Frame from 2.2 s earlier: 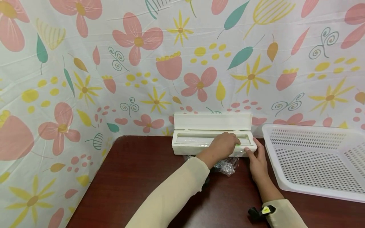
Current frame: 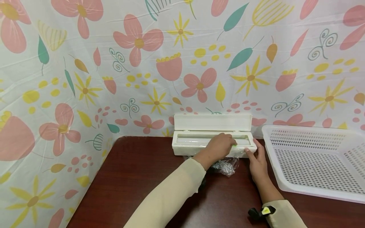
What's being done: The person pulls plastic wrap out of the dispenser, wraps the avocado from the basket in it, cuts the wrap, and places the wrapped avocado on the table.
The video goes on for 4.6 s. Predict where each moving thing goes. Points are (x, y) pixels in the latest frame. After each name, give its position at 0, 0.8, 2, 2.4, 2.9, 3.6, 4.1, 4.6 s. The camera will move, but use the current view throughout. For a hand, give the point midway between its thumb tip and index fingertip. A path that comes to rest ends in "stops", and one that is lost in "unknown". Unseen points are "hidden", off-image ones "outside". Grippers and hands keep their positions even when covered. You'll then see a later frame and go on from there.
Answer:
small green slide cutter: (234, 146) (232, 145) (229, 145) (228, 145) (227, 145) (226, 145) (224, 146) (222, 145)
left hand: (240, 144) (238, 144) (235, 144) (234, 144) (233, 144) (232, 145) stops

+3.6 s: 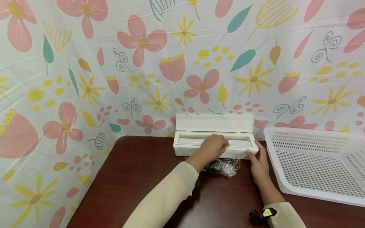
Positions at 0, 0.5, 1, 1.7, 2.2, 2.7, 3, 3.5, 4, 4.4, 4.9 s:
small green slide cutter: (227, 146) (226, 147) (224, 146) (222, 146) (220, 146) (219, 146) (218, 146) (217, 146) (216, 146) stops
left hand: (233, 146) (232, 145) (231, 146) (229, 145) (228, 145) (227, 146) stops

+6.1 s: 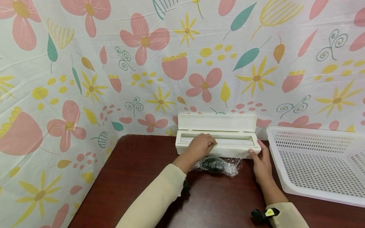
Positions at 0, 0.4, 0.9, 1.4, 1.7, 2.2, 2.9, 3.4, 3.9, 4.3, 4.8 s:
small green slide cutter: (213, 144) (212, 144) (211, 144) (209, 144) (207, 144) (205, 144) (203, 144) (202, 144) (201, 144) stops
left hand: (222, 145) (221, 145) (219, 145) (217, 145) (216, 145) (215, 144) (212, 144) (211, 144) (209, 144) stops

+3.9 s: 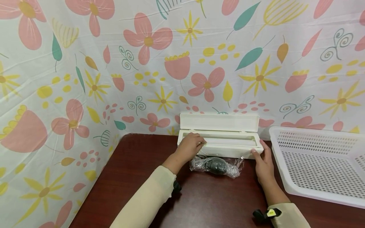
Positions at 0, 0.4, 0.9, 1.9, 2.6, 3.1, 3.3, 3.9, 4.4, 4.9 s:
small green slide cutter: (202, 144) (201, 144) (200, 144) (197, 144) (196, 143) (195, 143) (193, 144) (191, 143) (189, 142) (188, 142)
left hand: (211, 144) (210, 144) (209, 144) (207, 144) (205, 143) (204, 144) (203, 144) (200, 144) (199, 143) (197, 143)

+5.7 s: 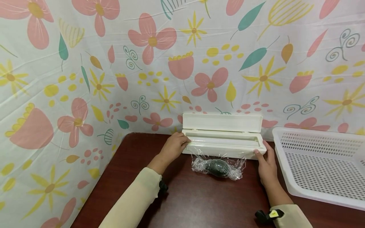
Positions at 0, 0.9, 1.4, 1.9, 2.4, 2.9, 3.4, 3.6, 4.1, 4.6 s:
left hand: (196, 143) (192, 143) (191, 142) (191, 141) (213, 158) (224, 167) (225, 168) stops

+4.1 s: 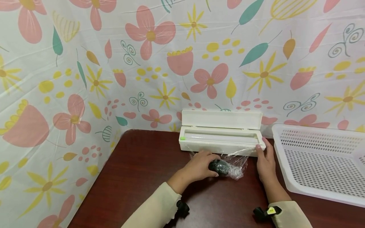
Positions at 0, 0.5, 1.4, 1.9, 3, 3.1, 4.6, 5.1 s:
right hand: (268, 140) (259, 141) (231, 157) (227, 166) (226, 169) stops

